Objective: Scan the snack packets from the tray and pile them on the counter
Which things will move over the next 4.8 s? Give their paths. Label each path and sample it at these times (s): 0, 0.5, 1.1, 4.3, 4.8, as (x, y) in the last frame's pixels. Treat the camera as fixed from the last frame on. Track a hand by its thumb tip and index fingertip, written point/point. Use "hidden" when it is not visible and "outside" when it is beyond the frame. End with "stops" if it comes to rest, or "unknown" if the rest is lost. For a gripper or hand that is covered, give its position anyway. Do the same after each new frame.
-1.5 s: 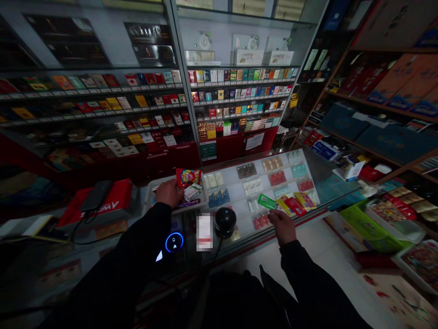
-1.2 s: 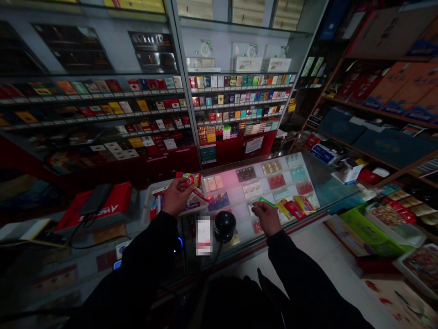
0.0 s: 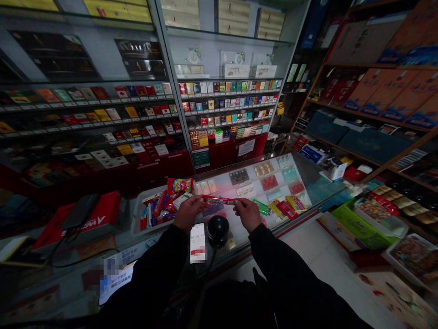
long red candy stick pack: (218, 201) (219, 202) (217, 202) hidden (288, 202)

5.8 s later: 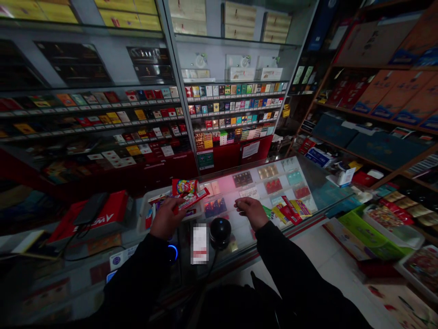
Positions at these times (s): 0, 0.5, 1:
long red candy stick pack: (193, 199) (216, 201) (218, 204)
left hand: (185, 208)/(185, 201) (206, 206)/(208, 199) (206, 205)/(201, 200)

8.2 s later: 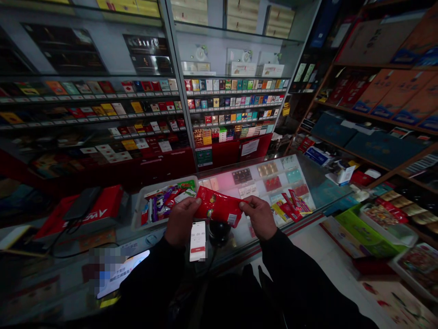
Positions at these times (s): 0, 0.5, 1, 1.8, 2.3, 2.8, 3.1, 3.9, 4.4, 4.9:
large red snack bag: (219, 207) (221, 200) (225, 180) (225, 194) (225, 196) (225, 197) (225, 196) (234, 188) (280, 196) (284, 201)
left hand: (202, 199)/(202, 206) (218, 200)/(220, 199) (221, 178)/(221, 179) (221, 186)/(215, 188) (220, 189)/(215, 191) (220, 190)/(215, 192) (220, 188)/(215, 189) (222, 183)/(220, 182) (207, 190)/(206, 190) (204, 200)/(203, 200)
right hand: (238, 203)/(241, 207) (240, 198)/(243, 202) (237, 189)/(237, 191) (236, 204)/(236, 205) (236, 206)/(235, 207) (236, 209)/(234, 209) (235, 205)/(234, 206) (244, 197)/(243, 199) (285, 204)/(284, 207) unknown

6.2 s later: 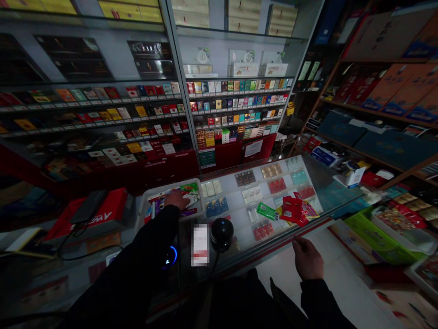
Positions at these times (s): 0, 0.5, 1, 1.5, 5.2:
small white and green packet: (190, 195) (207, 187) (237, 203) (242, 203) hidden
left hand: (188, 201)/(184, 200) (199, 190)/(195, 191) (225, 199)/(223, 195) (224, 192)/(223, 194) (213, 204)/(213, 205)
right hand: (295, 242)/(295, 240) (252, 212)/(251, 209) (241, 187)/(241, 188) (245, 196)/(246, 196) unknown

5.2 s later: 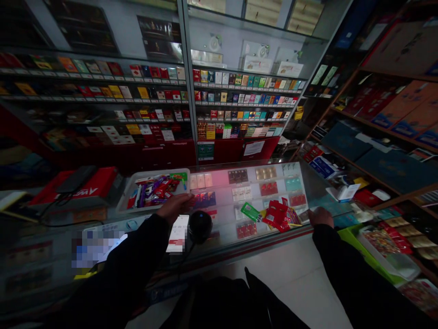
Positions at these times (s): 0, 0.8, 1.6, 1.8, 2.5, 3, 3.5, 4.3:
dark red and white snack packet: hidden hidden hidden hidden (165, 184) (201, 184) (203, 189) (205, 199)
left hand: (192, 195)/(194, 197) (145, 192)/(141, 193) (142, 198)/(136, 197) (139, 196)/(131, 197) (163, 183)/(159, 188) (189, 186)/(193, 183) (196, 192)/(197, 179) (191, 194)/(194, 188)

